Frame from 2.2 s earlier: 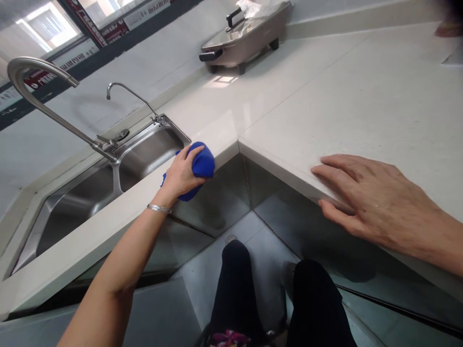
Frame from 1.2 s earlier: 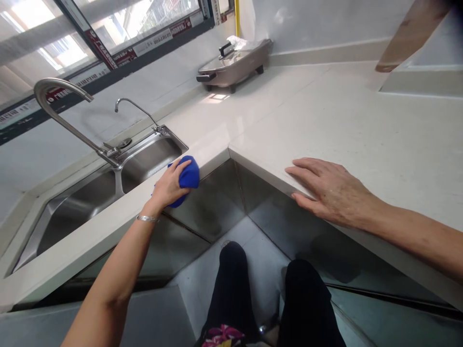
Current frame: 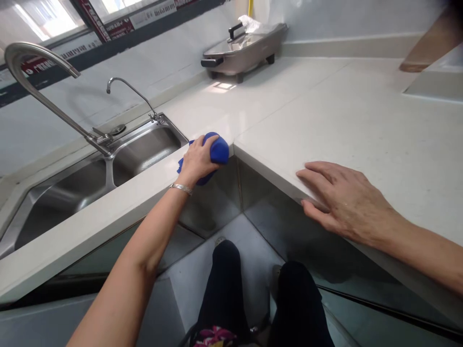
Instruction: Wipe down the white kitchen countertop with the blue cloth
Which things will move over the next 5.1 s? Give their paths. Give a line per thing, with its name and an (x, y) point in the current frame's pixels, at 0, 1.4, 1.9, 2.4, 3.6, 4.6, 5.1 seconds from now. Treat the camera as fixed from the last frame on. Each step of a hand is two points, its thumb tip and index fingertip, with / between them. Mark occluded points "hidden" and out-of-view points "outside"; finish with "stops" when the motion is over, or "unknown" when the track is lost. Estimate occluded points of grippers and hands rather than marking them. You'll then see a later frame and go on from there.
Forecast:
blue cloth: (211, 155) (183, 173) (223, 146) (296, 183) (315, 218) (293, 160) (298, 177)
left hand: (220, 166)/(217, 138) (191, 181)/(193, 153) (222, 160)/(233, 134) (298, 200)/(327, 174) (165, 169)/(168, 159) stops
right hand: (306, 199)/(294, 181) (304, 191)/(293, 182) (303, 190)/(294, 180) (354, 165)/(352, 130) (353, 225)/(309, 198) (332, 113)/(365, 79) (284, 195)/(278, 165)

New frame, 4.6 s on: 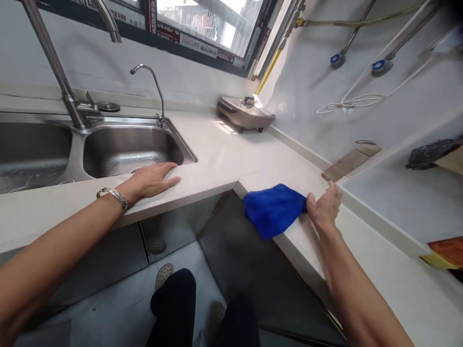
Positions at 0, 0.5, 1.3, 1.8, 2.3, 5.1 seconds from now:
blue cloth: (274, 209) (288, 225) (255, 185) (354, 286) outside outside
left hand: (179, 178)/(175, 166) (180, 179)/(176, 166) (179, 178)/(175, 166) (179, 177)/(175, 164) (184, 187)/(181, 167) unknown
right hand: (308, 189)/(325, 178) (272, 235)/(277, 211) (244, 196)/(246, 179) (334, 303)/(340, 274) outside outside

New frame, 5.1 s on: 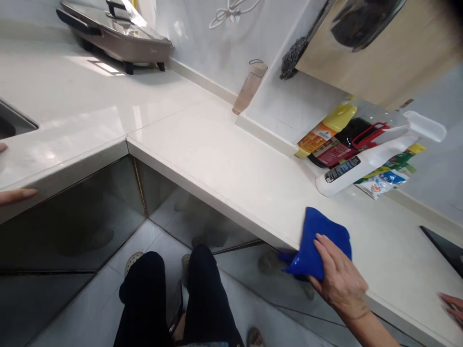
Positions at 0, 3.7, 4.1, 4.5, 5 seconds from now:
blue cloth: (320, 247) (216, 124) (217, 122) (149, 110) (121, 125)
right hand: (304, 266)/(317, 242) (208, 118)/(210, 116) (204, 116)/(213, 116) (129, 102)/(148, 104) (99, 125)/(115, 114)

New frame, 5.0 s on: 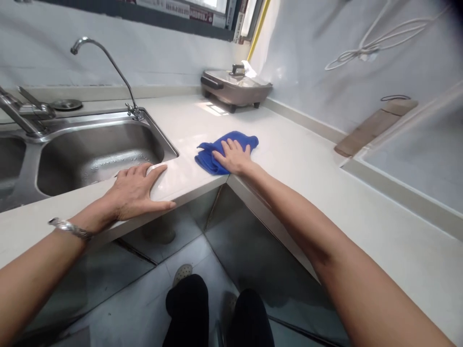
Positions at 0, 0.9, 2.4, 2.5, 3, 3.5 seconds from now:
blue cloth: (226, 152) (344, 265) (275, 174) (284, 184) (358, 266) (356, 251)
right hand: (213, 152)/(222, 142) (332, 282)/(325, 238) (267, 171)/(269, 162) (275, 183)/(276, 171) (348, 263)/(335, 232) (344, 247)/(337, 222)

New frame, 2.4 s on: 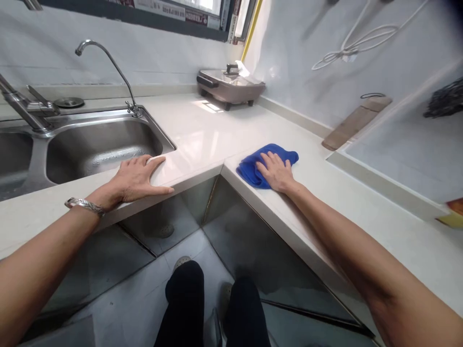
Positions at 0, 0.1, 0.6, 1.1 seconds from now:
blue cloth: (265, 166) (273, 175) (333, 241) (333, 230)
right hand: (257, 163)/(261, 155) (265, 173)/(267, 163) (325, 239)/(315, 214) (323, 226)/(318, 206)

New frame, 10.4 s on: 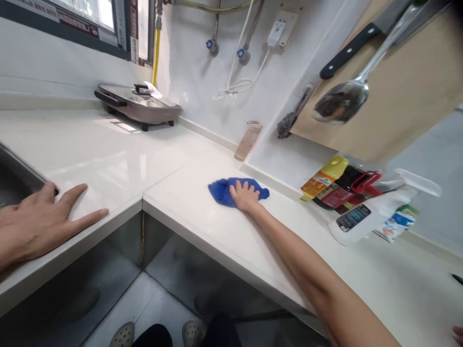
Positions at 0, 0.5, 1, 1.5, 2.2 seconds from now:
blue cloth: (237, 191) (198, 174) (189, 198) (283, 243) (221, 210)
right hand: (231, 187)/(237, 185) (186, 168)/(199, 165) (179, 199)/(182, 185) (281, 246)/(273, 227) (215, 213)/(212, 197)

